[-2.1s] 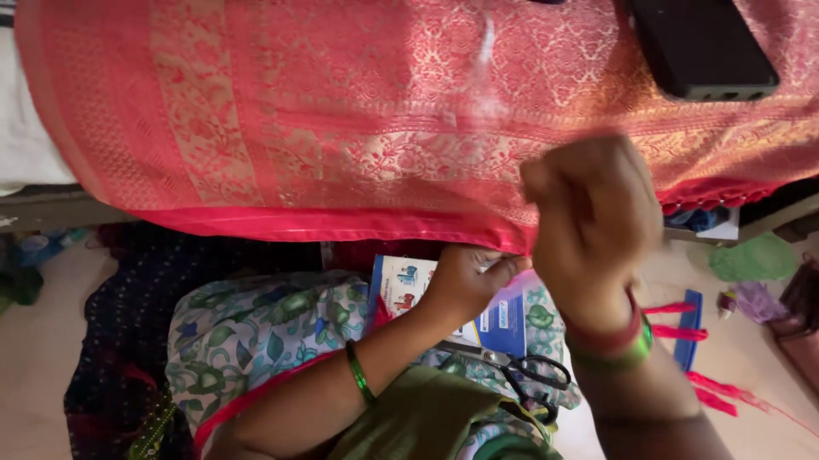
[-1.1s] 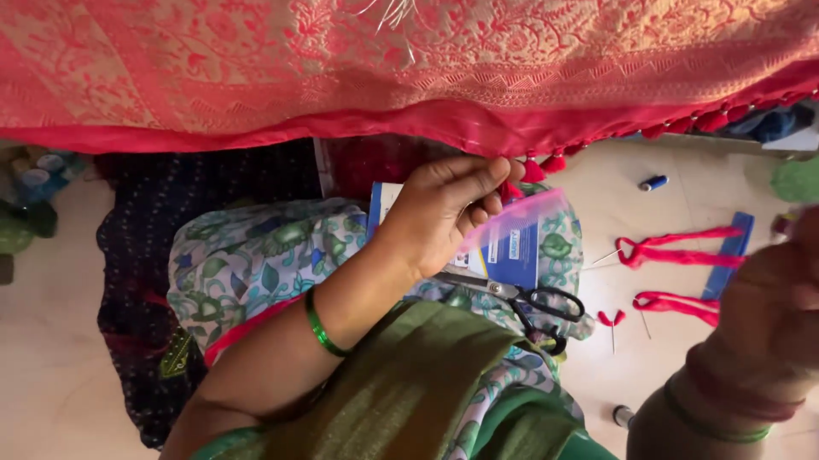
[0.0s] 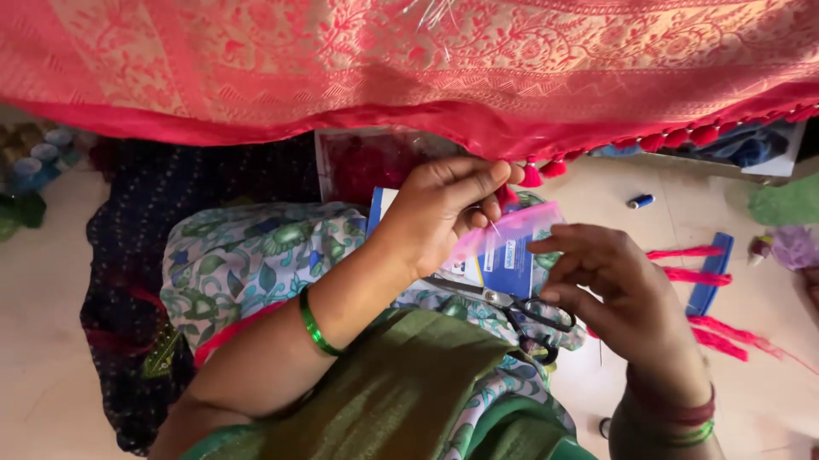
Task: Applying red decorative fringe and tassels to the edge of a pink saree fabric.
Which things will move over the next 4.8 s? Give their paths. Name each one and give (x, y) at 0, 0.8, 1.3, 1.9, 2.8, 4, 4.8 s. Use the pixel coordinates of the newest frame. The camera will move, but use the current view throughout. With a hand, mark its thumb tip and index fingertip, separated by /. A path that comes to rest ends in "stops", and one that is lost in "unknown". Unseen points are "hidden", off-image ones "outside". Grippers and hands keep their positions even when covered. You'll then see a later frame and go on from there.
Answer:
pink saree with gold pattern: (409, 61) (442, 46) (406, 44) (440, 42) (422, 37) (455, 63) (455, 52)
red thread bundle with needle: (504, 197) (473, 229) hidden hidden hidden hidden (514, 218)
thin gold thread strand: (493, 226) hidden hidden (512, 181) (483, 162) hidden (502, 190)
left hand: (496, 174)/(513, 180) (513, 208)/(509, 208) (481, 179)/(487, 164) (495, 185)/(496, 184) (495, 188)/(496, 185) (506, 198)/(509, 194) (505, 197)/(490, 187)
right hand: (545, 292)/(556, 231) (571, 165)/(566, 155) (488, 147)/(478, 142) (524, 192)/(526, 170) (515, 178)/(505, 155) (535, 187)/(534, 182) (519, 188)/(514, 188)

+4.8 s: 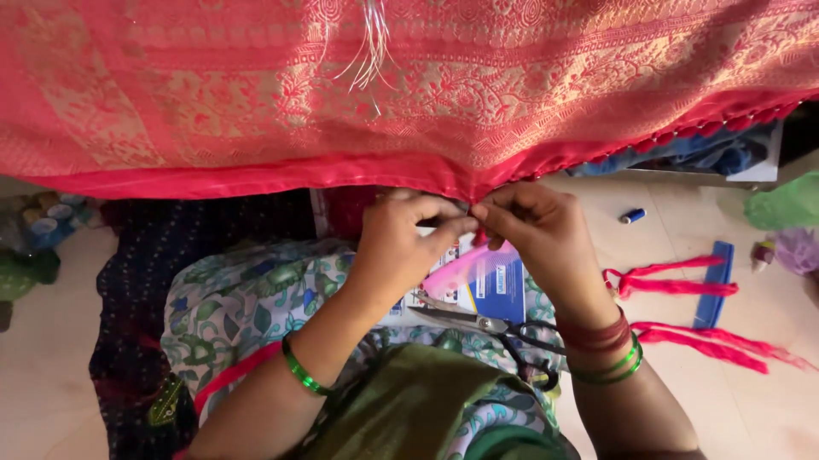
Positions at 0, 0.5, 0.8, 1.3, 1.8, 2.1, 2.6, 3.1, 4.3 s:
pink saree with gold pattern: (409, 89) (429, 93) (431, 95) (414, 98) (413, 98) (421, 107) (427, 95) (417, 98) (407, 84)
red thread bundle with needle: (481, 238) (478, 242) (475, 245) (471, 250) (480, 241) (485, 236) (493, 227) hidden (460, 251)
thin gold thread strand: (467, 212) (478, 213) (486, 213) (458, 193) (473, 198) (482, 202) (497, 208) (471, 214) (463, 186)
left hand: (469, 218)/(456, 210) (480, 227)/(473, 223) (483, 225)/(482, 216) (465, 218)/(459, 217) (472, 227)/(470, 223) (469, 245)/(474, 238) (483, 253)/(488, 233) (458, 218)/(450, 213) (463, 211)/(462, 208)
right hand: (483, 208)/(480, 208) (491, 205)/(496, 202) (519, 230)/(506, 219) (483, 220)/(471, 203) (492, 224)/(491, 209) (503, 192)/(503, 185) (506, 221)/(508, 210) (507, 213)/(498, 200) (485, 212)/(485, 187)

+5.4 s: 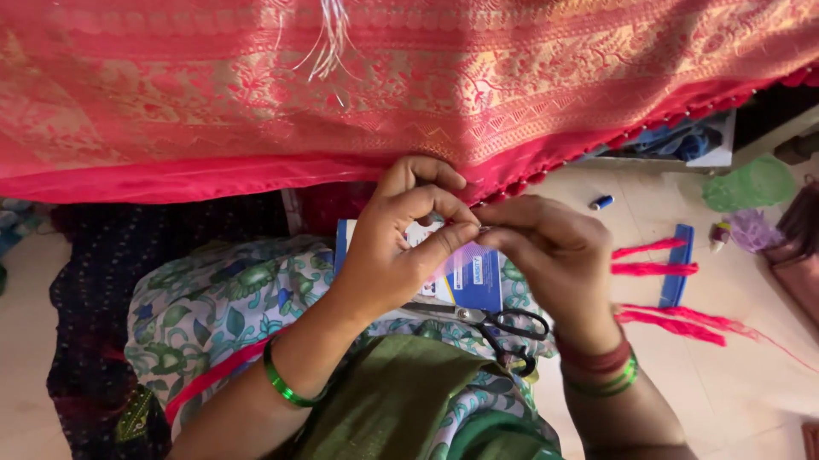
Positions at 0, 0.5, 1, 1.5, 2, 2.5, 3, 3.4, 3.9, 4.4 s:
pink saree with gold pattern: (409, 87) (406, 94) (432, 91) (447, 84) (447, 84) (386, 88) (401, 91) (396, 80) (397, 66) (395, 69)
black-handled scissors: (477, 317) (477, 317) (477, 317) (491, 323) (516, 348) (539, 307) (550, 289) (567, 276) (602, 259) (617, 237)
red thread bundle with needle: hidden (459, 244) (472, 222) (457, 211) (457, 211) (435, 212) (449, 216) hidden hidden hidden
thin gold thread strand: (484, 229) (466, 223) (473, 222) (451, 209) (451, 201) (439, 201) (447, 212) hidden hidden hidden
left hand: (472, 231)/(465, 224) (443, 200)/(434, 203) (466, 247)/(466, 239) (449, 234)/(444, 233) (448, 215)/(442, 214) (427, 220)/(423, 220) (431, 225)/(425, 225) (429, 195)/(449, 189) (457, 179)/(465, 162) (461, 186)/(457, 170)
right hand: (501, 226)/(497, 207) (507, 208)/(517, 208) (484, 259)/(482, 251) (531, 361)/(521, 347) (549, 395)/(535, 355) (566, 368)/(574, 356) (570, 345)/(577, 330) (593, 339)/(604, 320) (632, 312)/(627, 288) (677, 290)/(669, 248)

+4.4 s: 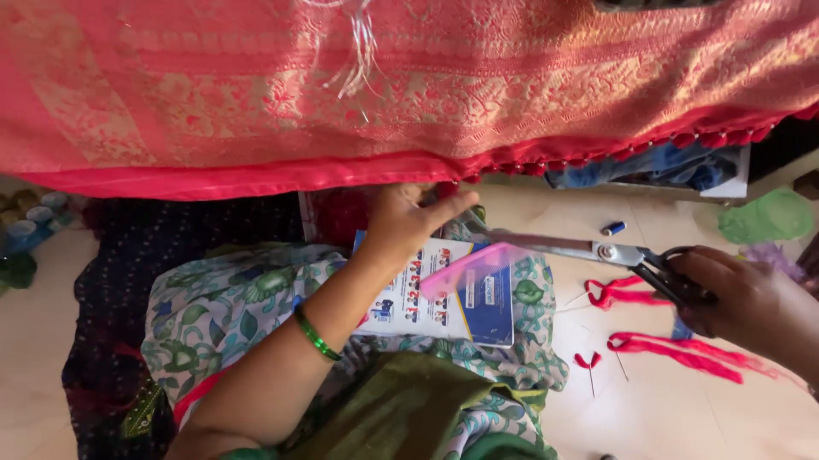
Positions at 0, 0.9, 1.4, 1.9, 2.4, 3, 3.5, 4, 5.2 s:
pink saree with gold pattern: (409, 87) (380, 114) (397, 116) (352, 124) (331, 104) (331, 104) (331, 104) (331, 104) (427, 112)
black-handled scissors: (622, 256) (603, 244) (556, 222) (546, 226) (533, 312) (495, 355) stops
red thread bundle with needle: hidden (451, 230) (445, 231) (443, 236) (392, 236) (387, 236) hidden hidden (498, 347)
left hand: (470, 201)/(467, 185) (455, 211)/(467, 209) (446, 216)/(461, 217) (446, 219)/(460, 224) (391, 215)/(403, 216) (353, 194)/(375, 188) (333, 218)/(327, 213) (438, 264)/(438, 255) (472, 191)/(486, 195)
right hand: (680, 309)/(672, 268) (641, 313)/(661, 265) (594, 285)/(608, 236) (609, 283)/(617, 256) (567, 354)/(569, 330) (422, 274)/(406, 254) (448, 193)/(450, 181) (430, 242)/(448, 226) (532, 283)/(518, 294)

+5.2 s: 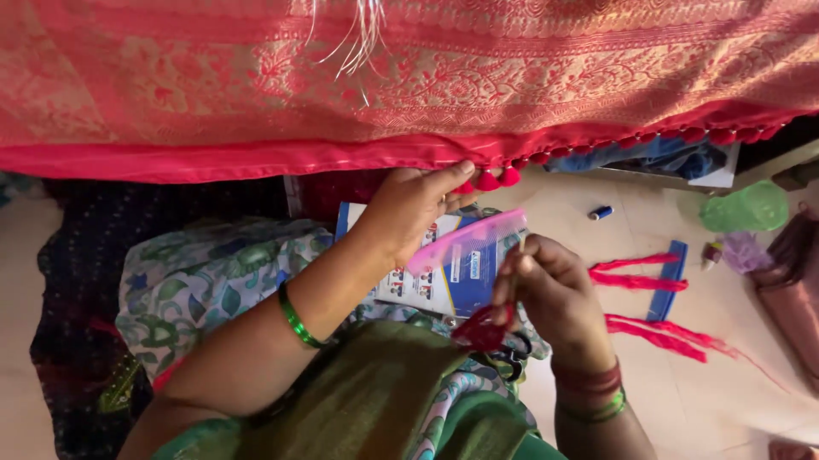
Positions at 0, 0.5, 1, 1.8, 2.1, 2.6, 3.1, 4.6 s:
pink saree with gold pattern: (409, 82) (399, 66) (409, 72) (387, 100) (388, 87) (401, 75) (347, 84) (366, 101)
red thread bundle with needle: (486, 327) (492, 274) (460, 234) (467, 246) (436, 253) (446, 241) (458, 228) (486, 250)
left hand: (461, 167)/(477, 171) (452, 158)/(468, 175) (440, 198)/(452, 198) (446, 229)/(451, 222) (453, 208)/(458, 231) (464, 217)/(472, 214) (452, 201)/(477, 204) (446, 226)/(451, 203)
right hand: (523, 261)/(508, 273) (528, 222)/(514, 235) (476, 205)/(471, 206) (468, 227)/(464, 231) (467, 231)/(460, 218) (512, 212)/(522, 185) (494, 210)/(494, 213) (613, 249)/(595, 246)

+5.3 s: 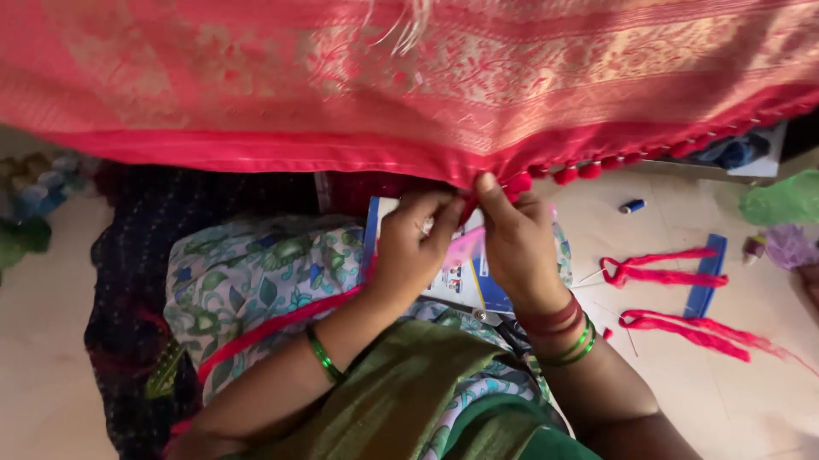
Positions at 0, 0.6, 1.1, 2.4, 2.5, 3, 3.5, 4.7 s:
pink saree with gold pattern: (409, 84) (403, 86) (407, 83) (399, 65) (400, 64) (400, 67) (401, 48) (369, 41)
pink comb: (468, 244) (483, 231) (537, 206) (504, 279) (476, 294) (463, 294) stops
red thread bundle with needle: (468, 204) (467, 189) hidden (457, 203) (468, 198) (472, 206) (478, 225) (471, 210)
left hand: (456, 204)/(459, 198) (474, 168)/(480, 152) (470, 171)/(473, 182) (469, 170)/(472, 174) (469, 178)/(476, 190) (469, 223)/(467, 215) (481, 201)/(487, 211) (481, 198)/(486, 192)
right hand: (488, 181)/(469, 186) (497, 242)/(491, 213) (556, 215)/(523, 189) (524, 285)/(497, 270) (499, 308)/(477, 285) (493, 175)/(478, 171) (490, 208)/(471, 210) (488, 106)/(474, 110)

